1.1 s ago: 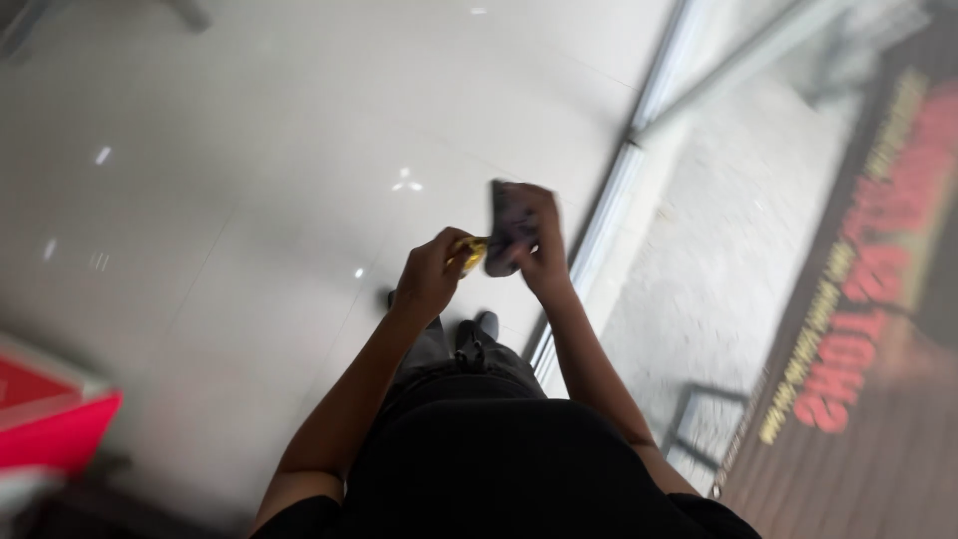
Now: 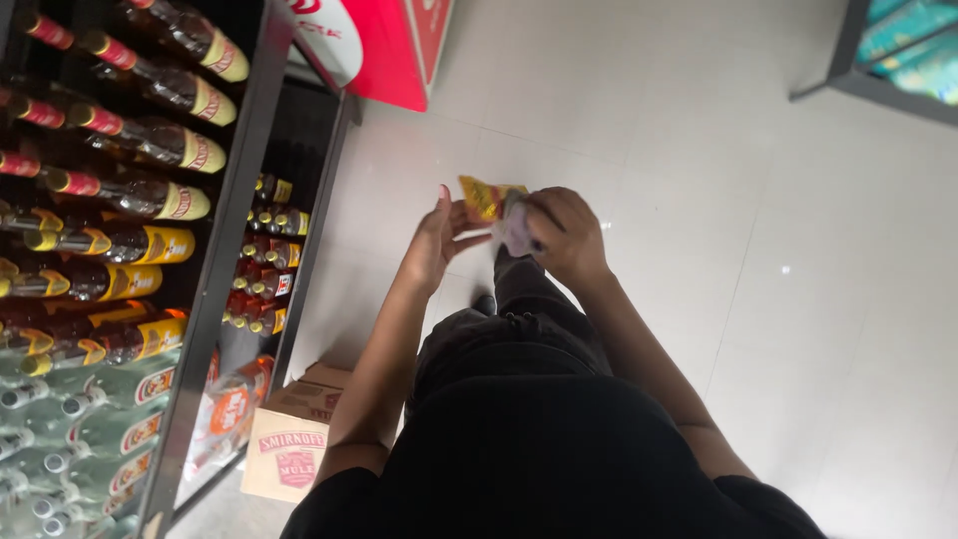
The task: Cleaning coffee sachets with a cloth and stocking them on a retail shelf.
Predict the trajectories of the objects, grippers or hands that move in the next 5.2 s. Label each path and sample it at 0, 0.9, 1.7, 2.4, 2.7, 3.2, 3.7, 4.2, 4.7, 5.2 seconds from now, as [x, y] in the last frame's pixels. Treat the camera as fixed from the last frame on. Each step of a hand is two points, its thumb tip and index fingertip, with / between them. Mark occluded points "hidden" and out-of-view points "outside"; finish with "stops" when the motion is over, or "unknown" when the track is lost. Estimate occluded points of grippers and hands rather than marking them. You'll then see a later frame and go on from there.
purple and grey cloth: [516, 228] outside outside outside outside outside outside outside outside outside
gold coffee sachet: [485, 199] outside outside outside stops
left hand: [441, 183]/[472, 190] outside outside outside outside outside outside outside outside outside
right hand: [520, 228]/[528, 216] outside outside outside outside outside outside outside outside outside

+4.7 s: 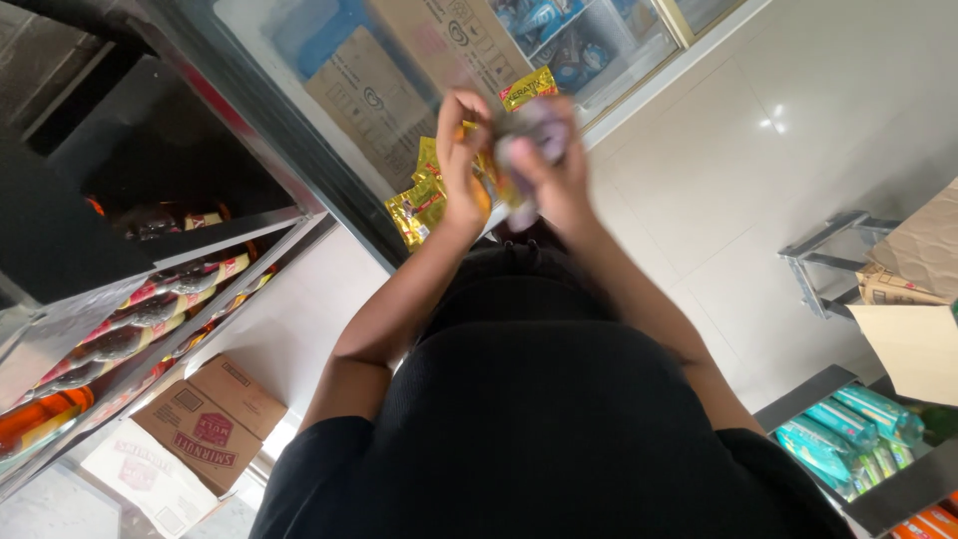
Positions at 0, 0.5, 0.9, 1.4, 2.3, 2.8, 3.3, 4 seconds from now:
purple and grey cloth: [531, 153] [527, 166] [609, 101] [610, 92] [434, 211] [457, 216] [481, 220] [577, 125]
gold coffee sachet: [488, 169] [494, 125] [549, 149] [515, 105] stops
gold coffee sachet: [430, 157] [430, 157] [430, 157] [469, 160] [418, 148] [415, 211] [444, 157] hidden
left hand: [487, 140]/[491, 136] [450, 72]/[484, 21] [534, 64]/[566, 70] [467, 124]/[454, 118] [384, 139]/[436, 107] [371, 181]/[441, 104] [409, 80]/[455, 64] [539, 143]/[539, 102]
right hand: [531, 140]/[544, 106] [521, 134]/[524, 109] [645, 81]/[631, 64] [634, 54]/[626, 51] [424, 188]/[440, 167] [443, 194]/[458, 183] [474, 215]/[488, 189] [563, 113]/[585, 106]

